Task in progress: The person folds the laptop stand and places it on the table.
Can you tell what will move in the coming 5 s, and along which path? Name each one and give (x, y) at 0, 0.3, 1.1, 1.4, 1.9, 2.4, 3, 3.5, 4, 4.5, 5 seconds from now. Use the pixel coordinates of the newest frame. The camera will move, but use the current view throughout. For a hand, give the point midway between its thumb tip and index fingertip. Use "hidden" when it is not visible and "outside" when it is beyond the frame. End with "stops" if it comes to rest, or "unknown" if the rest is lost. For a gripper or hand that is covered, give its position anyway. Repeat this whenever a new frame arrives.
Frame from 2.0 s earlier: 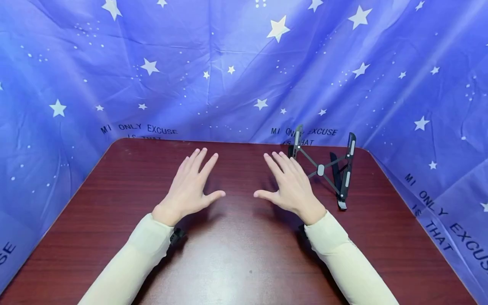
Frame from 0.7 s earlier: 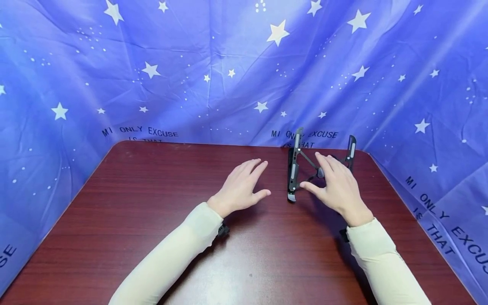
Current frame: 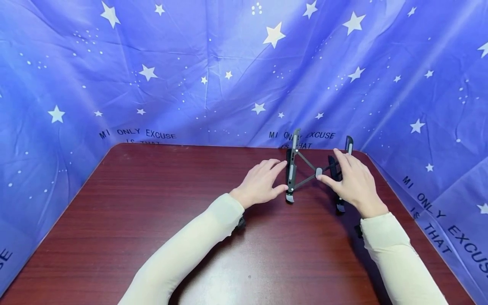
black folding laptop stand: (319, 173) (319, 173) (319, 173) (319, 173) (318, 173) (318, 173) (315, 174) (312, 174) (306, 175) (301, 174) (293, 175)
left hand: (290, 174) (294, 170) (295, 166) (295, 166) (297, 164) (296, 163) (292, 164) (288, 164) (282, 165) (277, 165) (270, 166)
right hand: (332, 164) (338, 162) (347, 162) (348, 163) (352, 162) (353, 164) (349, 164) (344, 165) (339, 165) (333, 165) (325, 164)

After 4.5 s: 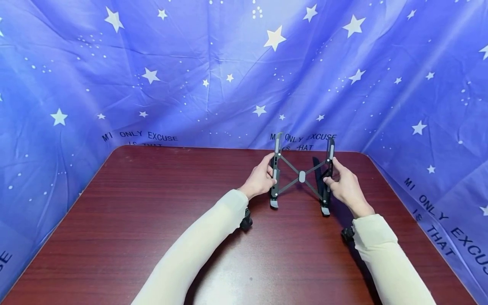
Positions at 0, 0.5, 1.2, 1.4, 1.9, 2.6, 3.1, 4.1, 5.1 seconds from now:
black folding laptop stand: (302, 176) (294, 177) (289, 178) (287, 177) (282, 178) (273, 177) (267, 178) (255, 178) (244, 179)
left hand: (278, 167) (271, 168) (266, 169) (264, 170) (258, 170) (249, 170) (243, 171) (230, 172) (219, 173)
right hand: (334, 167) (327, 166) (320, 166) (317, 166) (312, 166) (303, 166) (297, 165) (284, 165) (273, 166)

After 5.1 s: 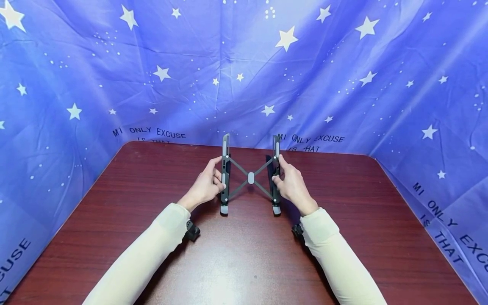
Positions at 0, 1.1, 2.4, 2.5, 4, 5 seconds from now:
black folding laptop stand: (251, 178) (242, 178) (243, 179) (242, 178) (241, 175) (243, 173)
right hand: (280, 166) (272, 166) (273, 168) (273, 168) (265, 170) (261, 171)

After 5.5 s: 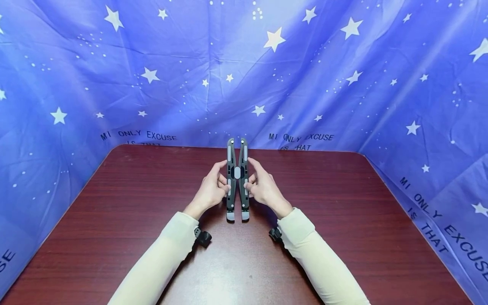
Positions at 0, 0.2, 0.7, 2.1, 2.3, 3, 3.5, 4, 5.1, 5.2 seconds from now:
left hand: (231, 174) (233, 174) (237, 175) (237, 177) (237, 177) (239, 181) (237, 199) (236, 211) (231, 210) (230, 208)
right hand: (251, 172) (250, 172) (249, 172) (251, 172) (251, 172) (259, 167) (258, 154) (253, 152) (256, 155) (257, 155)

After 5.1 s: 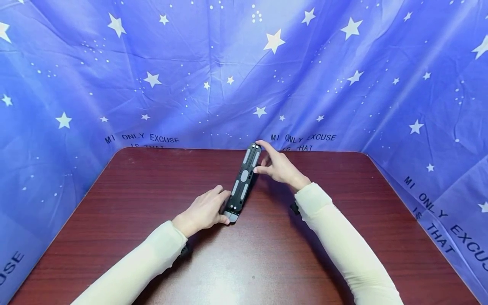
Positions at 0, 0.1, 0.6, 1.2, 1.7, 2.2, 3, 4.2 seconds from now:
left hand: (233, 211) (233, 210) (229, 205) (231, 208) (229, 209) (225, 204) (219, 197) (216, 189)
right hand: (258, 156) (258, 156) (260, 157) (262, 155) (262, 155) (264, 158) (266, 162) (266, 167)

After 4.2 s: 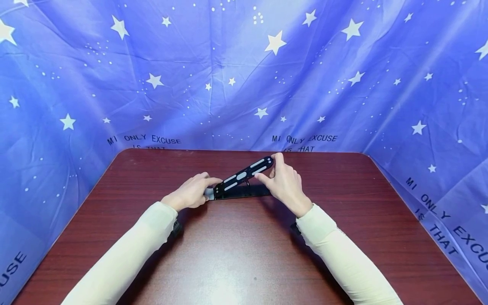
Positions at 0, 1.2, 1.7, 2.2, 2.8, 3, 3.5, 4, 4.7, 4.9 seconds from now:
left hand: (217, 190) (211, 195) (211, 192) (212, 186) (215, 180) (215, 180) (216, 182) (217, 181) (221, 176) (223, 175)
right hand: (267, 168) (271, 165) (272, 170) (270, 175) (268, 180) (268, 178) (268, 176) (269, 176) (263, 183) (263, 184)

